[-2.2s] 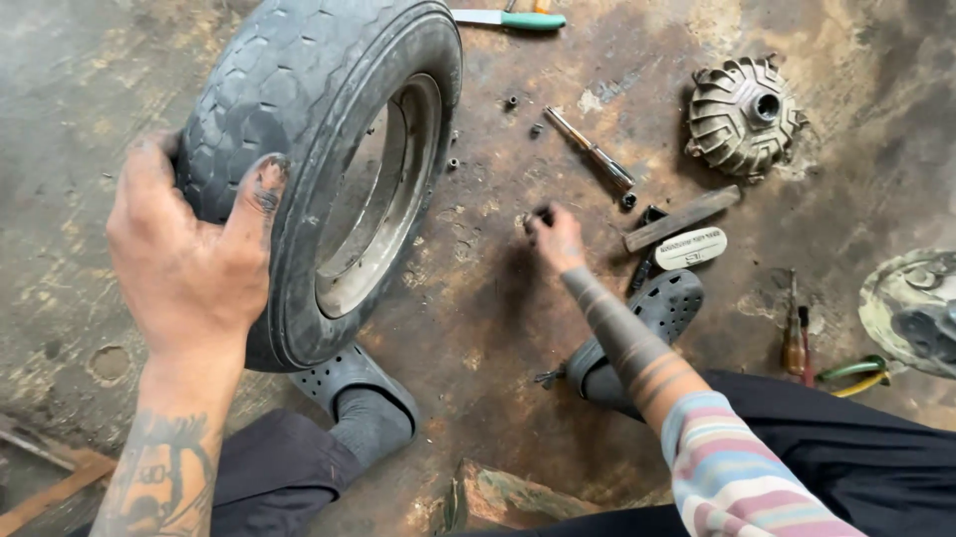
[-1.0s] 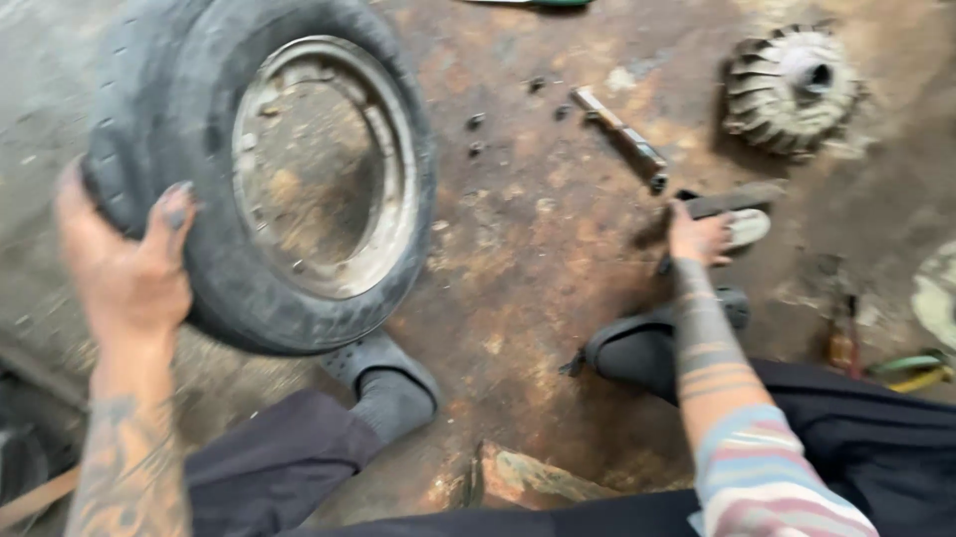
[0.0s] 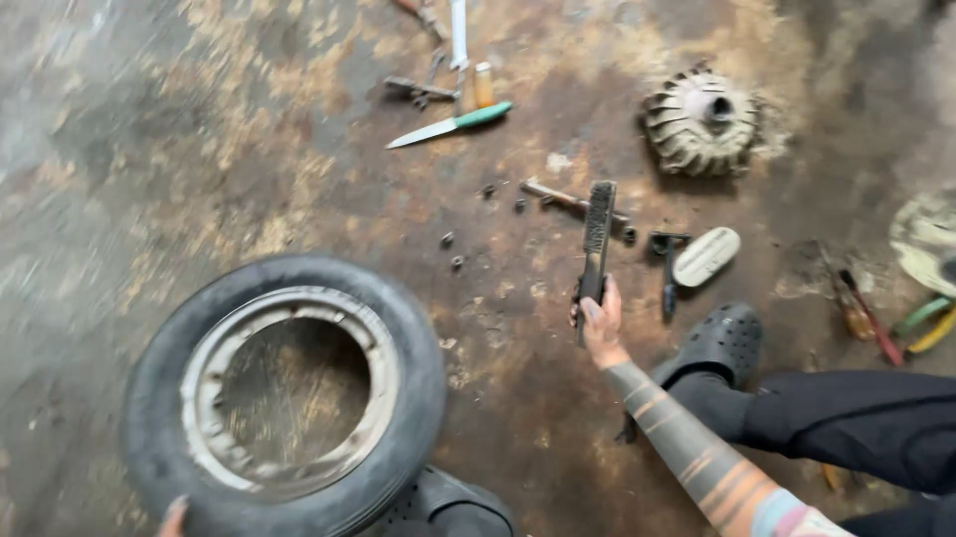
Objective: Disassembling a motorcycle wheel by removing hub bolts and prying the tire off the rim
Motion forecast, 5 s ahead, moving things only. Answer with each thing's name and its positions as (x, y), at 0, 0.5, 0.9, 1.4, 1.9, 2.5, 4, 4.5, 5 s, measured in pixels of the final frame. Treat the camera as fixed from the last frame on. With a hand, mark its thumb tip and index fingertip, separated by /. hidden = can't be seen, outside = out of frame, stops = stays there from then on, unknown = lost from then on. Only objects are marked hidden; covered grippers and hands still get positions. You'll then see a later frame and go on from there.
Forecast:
small wheel with black tire and silver rim: (287, 394) (365, 290) (345, 320) (335, 314) (340, 300) (343, 308) (337, 314) (332, 322) (326, 323)
wire brush with long wooden handle: (596, 254) (507, 281) (455, 311) (488, 323) (476, 343) (480, 346) (454, 387) (484, 371) (438, 423)
left hand: (188, 506)/(171, 496) (341, 431)/(328, 424) (297, 373)/(245, 385) (296, 369)/(245, 379) (301, 361)/(252, 371) (300, 369)/(249, 379) (288, 382)/(239, 391) (252, 415)/(235, 398) (241, 433)/(242, 400)
right hand: (586, 296)/(597, 271) (512, 337)/(517, 294) (471, 347)/(426, 348) (503, 370)/(518, 348) (494, 388)/(499, 360) (487, 409)/(489, 375) (463, 453)/(477, 432) (492, 429)/(492, 397) (437, 472)/(419, 421)

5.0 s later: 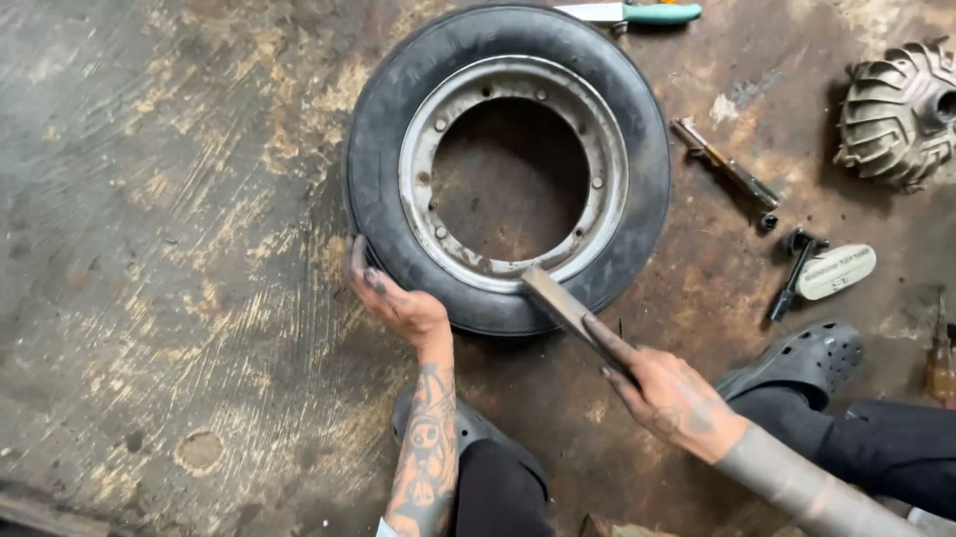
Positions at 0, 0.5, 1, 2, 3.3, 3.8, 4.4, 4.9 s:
wire brush with long wooden handle: (580, 322) (614, 272) (563, 288) (659, 174) (640, 179) (589, 76) (649, 164) (644, 198)
left hand: (372, 270)/(367, 233) (369, 268)/(364, 233) (370, 263)/(362, 233) (397, 239)/(361, 227) (412, 237)/(373, 216) (422, 236)/(369, 218) (416, 229)/(361, 212) (417, 228)/(364, 210)
right hand: (596, 369)/(578, 312) (645, 314)/(627, 291) (615, 299)/(628, 298) (695, 211)/(683, 196) (664, 216)/(652, 193) (651, 88)/(611, 81) (671, 177)/(650, 145) (665, 253)/(678, 240)

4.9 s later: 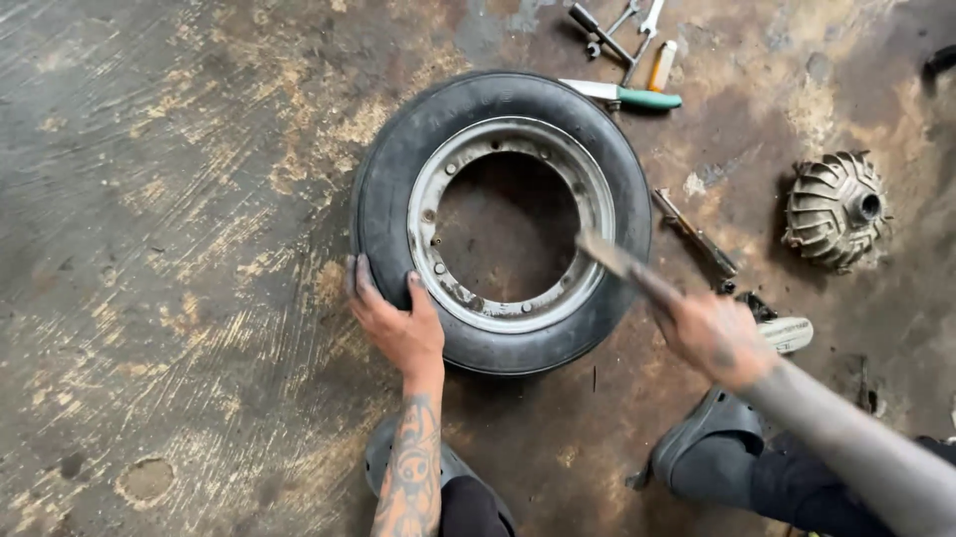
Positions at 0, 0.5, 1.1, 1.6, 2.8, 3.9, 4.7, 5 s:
wire brush with long wooden handle: (632, 273) (598, 223) (586, 316) (628, 251) (488, 317) (525, 228) (565, 150) (601, 185)
left hand: (416, 282)/(367, 262) (417, 284)/(369, 264) (413, 279)/(365, 260) (413, 278)/(363, 259) (386, 287)/(362, 264) (386, 290)/(357, 263) (388, 286)/(360, 262) (392, 284)/(362, 261)
right hand: (650, 326)/(661, 315) (619, 277)/(608, 234) (618, 370)/(631, 364) (642, 308)/(641, 291) (526, 372)/(511, 336) (559, 251)/(550, 242) (599, 175)/(554, 151) (613, 230)/(602, 183)

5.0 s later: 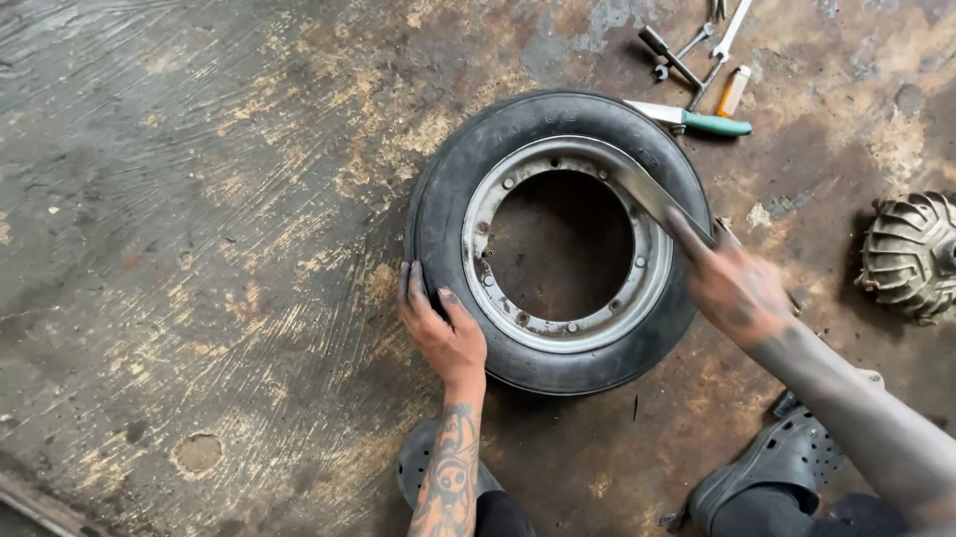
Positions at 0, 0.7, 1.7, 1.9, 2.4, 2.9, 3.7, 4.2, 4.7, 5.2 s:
small wheel with black tire and silver rim: (560, 243) (554, 238) (574, 249) (574, 244) (566, 251) (571, 251) (571, 254) (566, 254) (567, 246) (581, 246)
wire brush with long wooden handle: (665, 213) (681, 218) (712, 250) (683, 207) (709, 282) (647, 370) (650, 360) (707, 296) (639, 359) (705, 388)
left hand: (447, 290)/(421, 265) (446, 290)/(420, 263) (464, 291)/(439, 264) (463, 292)/(439, 265) (463, 295)/(439, 269) (464, 295)/(439, 270) (463, 297)/(441, 269) (459, 297)/(437, 270) (461, 292)/(434, 265) (479, 207)/(443, 173)
right hand: (673, 260)/(666, 211) (706, 242)/(673, 206) (744, 268)/(698, 227) (724, 242)/(671, 209) (726, 306)/(701, 276) (682, 405)/(659, 361) (686, 359)/(676, 322) (744, 318)/(713, 287) (670, 398)/(636, 352) (688, 410)/(718, 377)

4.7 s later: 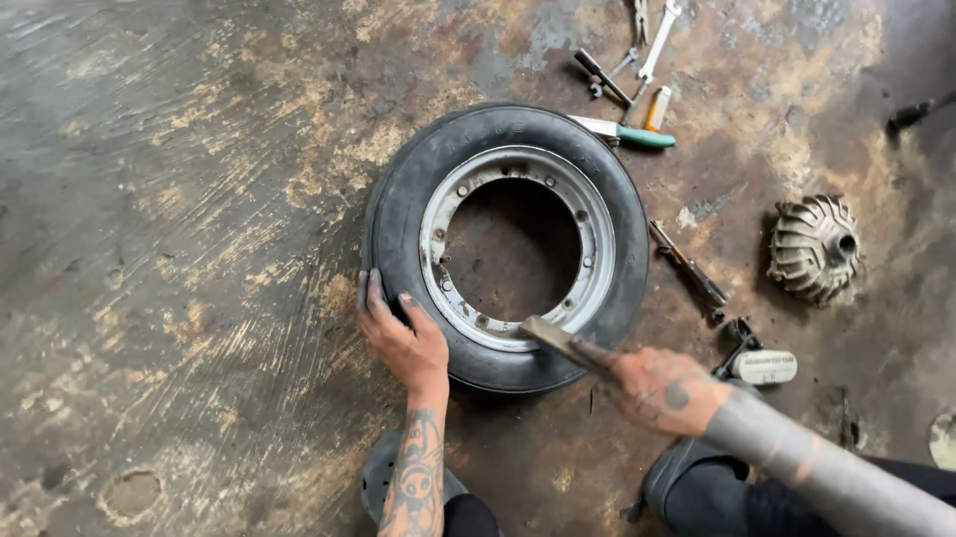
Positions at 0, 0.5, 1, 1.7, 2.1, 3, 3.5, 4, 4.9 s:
small wheel with black tire and silver rim: (508, 249) (524, 250) (509, 267) (530, 258) (510, 285) (545, 308) (553, 304) (543, 319) (545, 316)
wire brush with long wooden handle: (584, 352) (647, 375) (611, 179) (661, 344) (679, 224) (662, 334) (647, 418) (675, 358) (682, 379)
left hand: (408, 301)/(380, 276) (422, 217)/(384, 186) (503, 413)/(427, 411) (426, 240)/(370, 222) (425, 357)/(357, 368) (457, 321)/(397, 312) stops
right hand: (614, 386)/(581, 346) (634, 397)/(658, 364) (630, 214)/(624, 215) (651, 349)/(663, 351) (671, 256)/(679, 246) (698, 371)/(672, 336) (686, 418)/(637, 374) (680, 396)/(643, 347) (707, 446)/(715, 439)

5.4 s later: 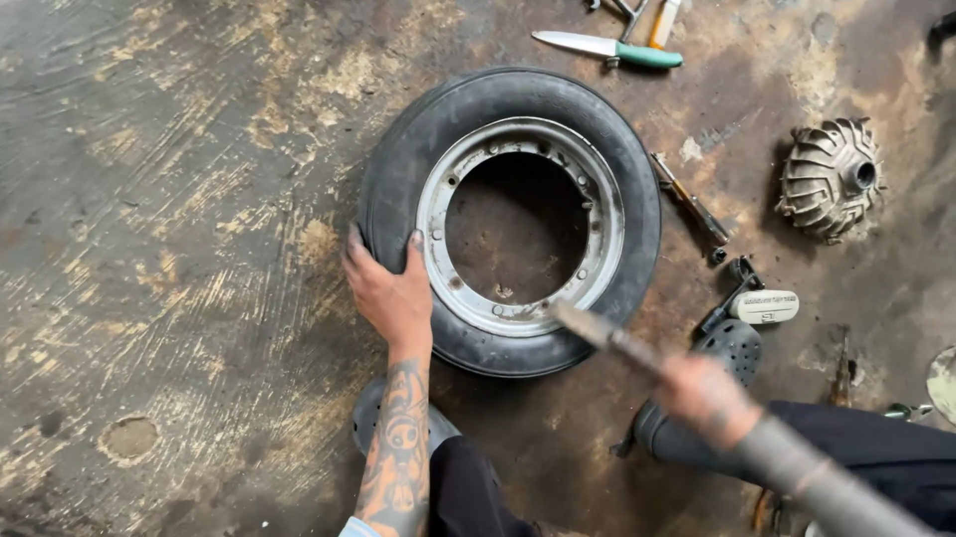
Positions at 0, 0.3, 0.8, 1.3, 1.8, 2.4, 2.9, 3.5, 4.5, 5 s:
small wheel with black tire and silver rim: (511, 224) (511, 225) (508, 226) (504, 227) (500, 228) (512, 225) (518, 236) (519, 245) (506, 229) (497, 228)
wire brush with long wooden handle: (611, 339) (649, 231) (674, 280) (671, 234) (637, 162) (648, 182) (444, 139) (521, 114) (652, 155) (644, 156)
right hand: (658, 379)/(656, 358) (688, 271)/(672, 249) (702, 308)/(675, 264) (700, 263)/(673, 237) (664, 178)/(640, 160) (673, 207)/(653, 170) (479, 205)/(470, 167) (524, 156)/(529, 110) (632, 216)/(655, 169) (628, 227)/(647, 180)

